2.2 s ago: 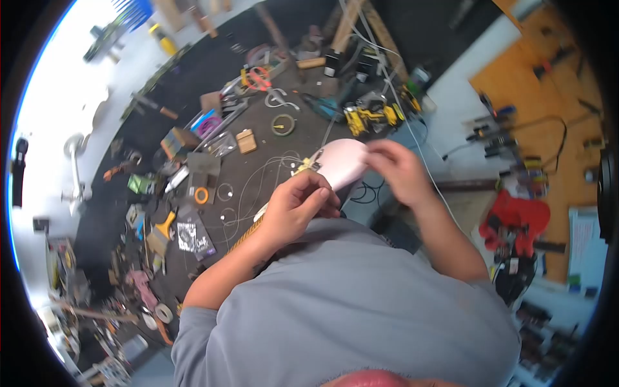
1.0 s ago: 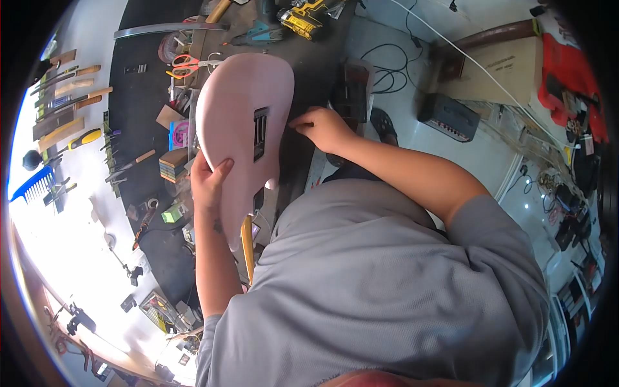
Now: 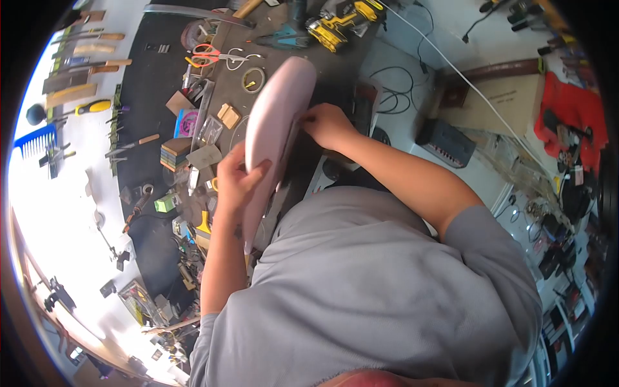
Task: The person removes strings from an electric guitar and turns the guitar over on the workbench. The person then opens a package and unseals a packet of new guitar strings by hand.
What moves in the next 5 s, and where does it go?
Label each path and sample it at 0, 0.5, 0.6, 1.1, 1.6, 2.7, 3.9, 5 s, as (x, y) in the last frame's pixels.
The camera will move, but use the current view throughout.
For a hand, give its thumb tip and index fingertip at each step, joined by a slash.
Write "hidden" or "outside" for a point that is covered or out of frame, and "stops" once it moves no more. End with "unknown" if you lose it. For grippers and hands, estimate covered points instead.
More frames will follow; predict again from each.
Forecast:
pink electric guitar: (274, 140) (289, 131) (286, 133) (271, 154) stops
left hand: (267, 164)/(261, 144) (288, 177)/(275, 146) (289, 178)/(276, 147) (292, 182)/(278, 151) (292, 185)/(277, 150) (292, 192)/(278, 151) (290, 188)/(280, 152) (287, 186)/(278, 151)
right hand: (303, 125)/(301, 123) (314, 120)/(315, 115) (315, 117)/(315, 111) (317, 129)/(320, 112) (328, 121)/(330, 108) unknown

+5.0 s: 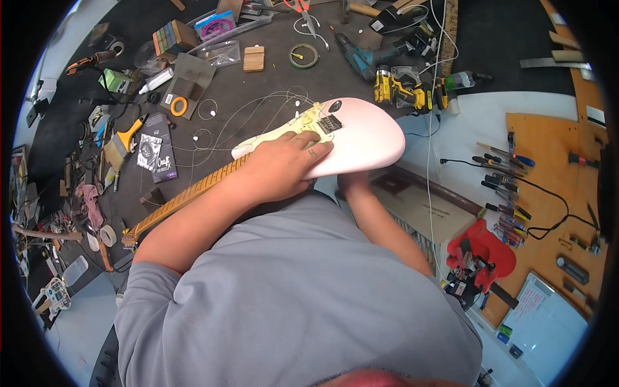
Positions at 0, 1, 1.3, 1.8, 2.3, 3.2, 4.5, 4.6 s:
pink electric guitar: (315, 142) (314, 150) (310, 149) (293, 157) (291, 157) (296, 153) stops
thin steel guitar string: hidden (327, 117) (293, 100) (196, 139) hidden hidden hidden hidden
bunch of loose guitar strings: (257, 108) (257, 108) (257, 108) (257, 108) (257, 108) (284, 78) (246, 91) (246, 91)
left hand: (305, 176)/(328, 146) (327, 115)/(327, 118) (263, 82)/(263, 84) (74, 155)/(77, 155) (127, 164)/(103, 161) (260, 69)/(266, 60) (297, 104)/(296, 99) (294, 101)/(295, 97)

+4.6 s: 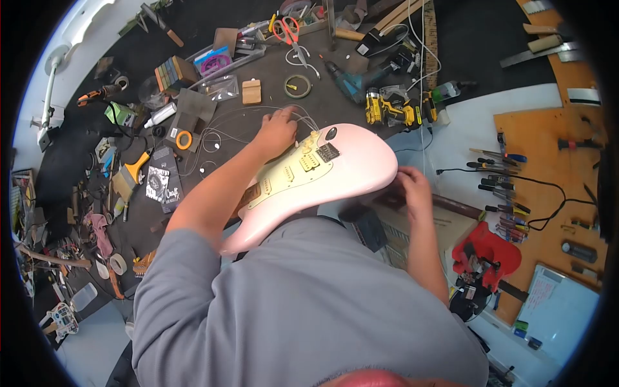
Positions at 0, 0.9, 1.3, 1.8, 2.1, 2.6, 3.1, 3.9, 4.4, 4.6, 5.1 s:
thin steel guitar string: (296, 141) (279, 192) (273, 183) (280, 174) (284, 170) (280, 164) (282, 165) (286, 177) (286, 180) (288, 185) (276, 163)
left hand: (292, 131)/(293, 127) (273, 177)/(276, 178) (268, 168)/(265, 167) (270, 163)/(267, 159) (269, 166)/(268, 159) (262, 166)/(264, 160) (253, 161)/(265, 156) (257, 163)/(257, 157) (266, 166)/(263, 162) (282, 180)/(277, 177) (253, 161)/(254, 155)
right hand: (399, 174)/(398, 168) (294, 162)/(298, 157) (362, 80)/(373, 72) (297, 165)/(289, 160) (303, 158)/(298, 138) (296, 159)/(307, 129) (298, 156)/(311, 124) (297, 176)/(302, 137) (303, 192)/(288, 157) (311, 187)/(293, 149) (299, 156)/(297, 141)

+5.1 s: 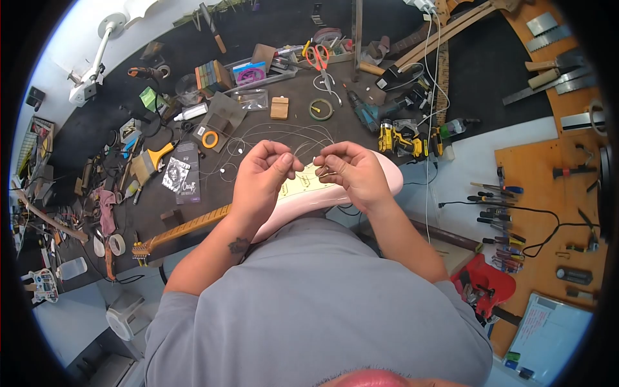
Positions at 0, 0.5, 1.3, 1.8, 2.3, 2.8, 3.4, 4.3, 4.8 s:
thin steel guitar string: (306, 161) (311, 172) (315, 165) (320, 141) (346, 133) (342, 135) (335, 156) (375, 184) (390, 170)
left hand: (288, 154)/(289, 150) (302, 184)/(317, 188) (298, 163)/(308, 164) (260, 137)/(268, 137) (255, 124)/(264, 123) (294, 130)/(303, 131) (250, 144)/(261, 134) (367, 235)/(366, 229) (376, 240)/(381, 235)
right hand: (325, 159)/(323, 147) (318, 166)/(315, 158) (324, 168)/(323, 146) (372, 154)/(377, 152) (428, 157)/(431, 154) (435, 184)/(448, 155) (453, 195)/(456, 191) (380, 165)/(362, 169) (396, 135)/(390, 128)

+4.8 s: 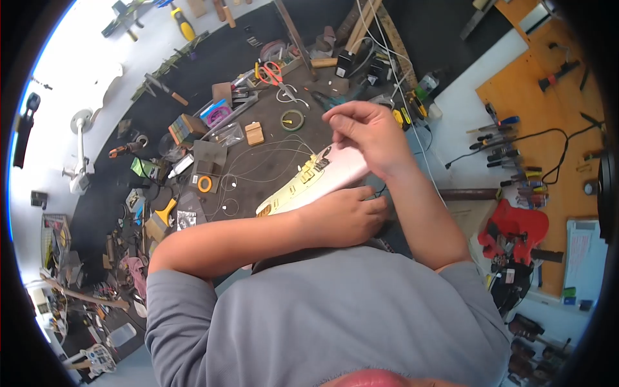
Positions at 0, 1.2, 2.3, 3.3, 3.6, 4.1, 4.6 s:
pink electric guitar: (309, 184) (301, 166) (329, 169) (314, 177) stops
thin steel guitar string: (346, 155) (326, 170) hidden hidden hidden hidden hidden
left hand: (364, 226)/(368, 221) (290, 179)/(289, 159) (308, 198)/(311, 169) (307, 202)/(310, 175) stops
right hand: (334, 121)/(327, 116) (328, 175)/(327, 171) (329, 174)/(329, 170) (333, 176)/(335, 168) stops

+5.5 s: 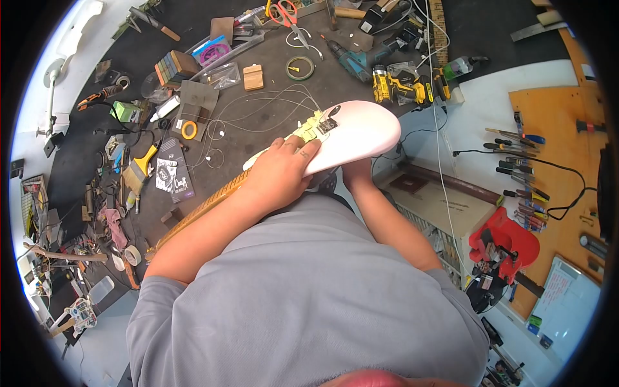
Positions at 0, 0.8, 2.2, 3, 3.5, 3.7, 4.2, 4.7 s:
pink electric guitar: hidden (314, 151) (301, 158) (307, 155) (305, 152) (305, 152) (306, 153) (299, 160)
bunch of loose guitar strings: (263, 108) (263, 108) (263, 108) (255, 101) (291, 91) (253, 103) (253, 108) (269, 115)
right hand: (340, 140)/(342, 135) (343, 136)/(345, 128) (342, 168)/(345, 162) (344, 138)/(347, 128) (339, 145)/(342, 135) (335, 147)/(340, 134) (334, 148)/(336, 133) (359, 172)/(355, 171)

